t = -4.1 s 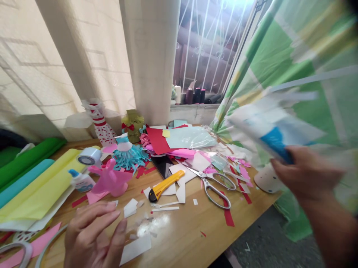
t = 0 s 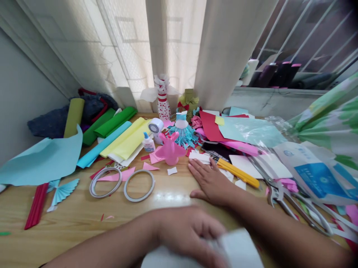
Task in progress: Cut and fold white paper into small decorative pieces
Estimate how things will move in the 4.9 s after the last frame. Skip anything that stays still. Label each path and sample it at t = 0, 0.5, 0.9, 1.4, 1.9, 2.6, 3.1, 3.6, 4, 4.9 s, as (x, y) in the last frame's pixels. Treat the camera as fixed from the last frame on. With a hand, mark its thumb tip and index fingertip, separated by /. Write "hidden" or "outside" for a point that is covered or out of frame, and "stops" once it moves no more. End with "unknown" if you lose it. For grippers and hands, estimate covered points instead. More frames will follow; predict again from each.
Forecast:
white square tissue: hidden (185, 241) (186, 235) (189, 211) (194, 212) (190, 209) (193, 213) (192, 211) (202, 209) (194, 214)
right hand: (190, 194)/(186, 168) (186, 184)/(174, 177) (203, 182)/(195, 166) (192, 178)/(193, 178) (195, 172)/(196, 179) (194, 174)/(195, 180) (194, 173)/(193, 178) (193, 176)/(192, 179) (198, 172)/(196, 175) (199, 181)/(193, 176)

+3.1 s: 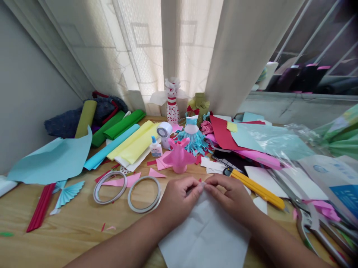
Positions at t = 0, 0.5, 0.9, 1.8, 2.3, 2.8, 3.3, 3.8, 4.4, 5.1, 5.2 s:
white square tissue: (204, 234) (203, 232) (216, 231) (207, 237) (207, 239) (207, 240) (206, 238) (203, 239) (195, 232) stops
yellow crepe paper roll: (134, 143) (134, 143) (134, 143) (134, 143) (134, 143) (134, 143) (134, 143) (134, 143) (134, 143) (127, 130) (123, 130)
left hand: (202, 187)/(202, 194) (202, 187)/(202, 193) (210, 212)/(210, 217) (210, 196)/(205, 192) (207, 194)/(203, 194) (204, 193)/(205, 195) (205, 190)/(203, 196) (203, 189)/(203, 194) (129, 162)/(134, 160) (112, 147)/(108, 145) (106, 145)/(103, 141)
right hand: (206, 185)/(204, 190) (205, 189)/(204, 192) (211, 185)/(209, 189) (213, 196)/(206, 190) (213, 197)/(206, 194) (213, 197)/(205, 192) (213, 197)/(204, 193) (205, 193)/(200, 181) (204, 190)/(197, 177) (204, 192)/(196, 180) (204, 192)/(196, 180)

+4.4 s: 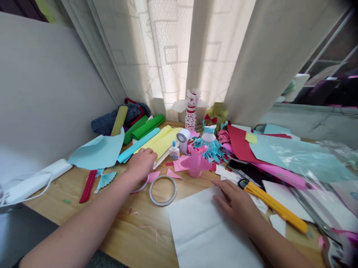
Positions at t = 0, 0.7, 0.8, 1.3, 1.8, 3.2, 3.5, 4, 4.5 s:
white crepe paper: (162, 159) (162, 159) (162, 159) (155, 150) (153, 144) (202, 236) (197, 240) (203, 236) (196, 231)
yellow crepe paper roll: (159, 142) (154, 133) (151, 133) (146, 141) stops
left hand: (152, 160)/(156, 159) (139, 146)/(136, 143) (135, 144)/(133, 140) (149, 149)/(146, 143) (146, 146)/(144, 143) outside/(213, 247) outside/(213, 253) (199, 261)/(199, 228) (183, 252)/(201, 229)
right hand: (218, 195)/(211, 182) (218, 197)/(210, 185) (218, 197)/(210, 185) (217, 198)/(209, 186) (218, 200)/(209, 186) outside outside outside outside

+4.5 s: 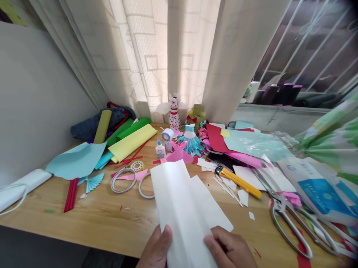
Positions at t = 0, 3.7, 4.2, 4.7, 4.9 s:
white crepe paper: (180, 212) (170, 212) (181, 209) (191, 207) (199, 190)
yellow crepe paper roll: (133, 142) (133, 142) (134, 138) (133, 137) (124, 138)
turquoise crepe paper roll: (105, 159) (105, 159) (101, 161) (85, 171) (93, 180)
left hand: (169, 225)/(184, 209) (140, 198)/(143, 194) (134, 148)/(132, 145) (125, 148)/(122, 145) (106, 152)/(105, 152)

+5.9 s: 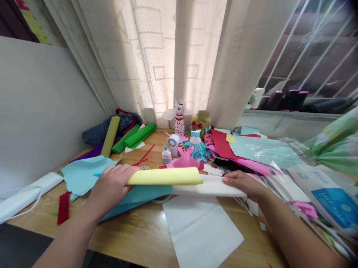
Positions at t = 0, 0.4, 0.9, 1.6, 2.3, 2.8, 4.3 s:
white crepe paper: (207, 188) (205, 187) (212, 190) (205, 193) (195, 205) (199, 221) (199, 221)
yellow crepe paper roll: (159, 176) (163, 168) (158, 190) (140, 130) (158, 142) stops
turquoise crepe paper roll: (137, 198) (142, 188) (145, 204) (133, 152) (139, 148) stops
pink paper dress: (185, 159) (185, 159) (185, 159) (185, 159) (187, 152) (190, 155) (187, 160)
thin white paper stick: hidden hidden hidden hidden hidden (237, 195) (230, 189)
left hand: (133, 180)/(139, 171) (137, 172)/(145, 165) (129, 208)/(139, 185) (133, 149)/(127, 139) (189, 168)/(186, 160) (178, 168)/(176, 175) (178, 168)/(177, 161)
right hand: (223, 179)/(228, 187) (223, 182)/(226, 189) (226, 183)/(227, 192) (226, 185)/(225, 193) (219, 195)/(215, 196) (217, 172)/(212, 172) (202, 163)/(200, 160)

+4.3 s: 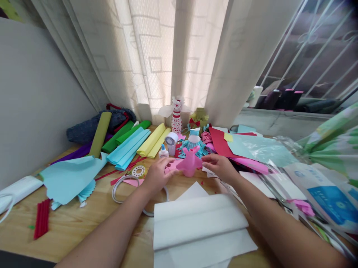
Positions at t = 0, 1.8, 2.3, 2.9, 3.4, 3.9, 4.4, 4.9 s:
white crepe paper: (199, 227) (199, 227) (199, 227) (199, 227) (199, 227) (204, 232) (200, 231) (197, 223)
bright green crepe paper roll: (133, 132) (115, 86) (204, 177) (193, 174) (121, 142) (126, 149) stops
olive crepe paper roll: (100, 134) (100, 134) (100, 134) (100, 134) (100, 134) (100, 134) (103, 129) (104, 120)
pink paper dress: (190, 162) (199, 162) stops
thin white paper stick: (232, 191) (240, 199) hidden hidden (241, 202) hidden hidden hidden
left hand: (177, 170)/(176, 161) (113, 123)/(103, 116) (171, 187)/(178, 175) (162, 178)/(161, 168) (119, 151)/(111, 144) (180, 226)/(185, 199) (112, 142)/(110, 138) (109, 131)/(104, 133)
right hand: (202, 164)/(200, 161) (227, 178)/(224, 175) (233, 176)/(228, 171) (232, 176)/(225, 169) (230, 174)/(225, 171) (225, 225)/(208, 199) (222, 212)/(211, 205) (219, 213)/(207, 201)

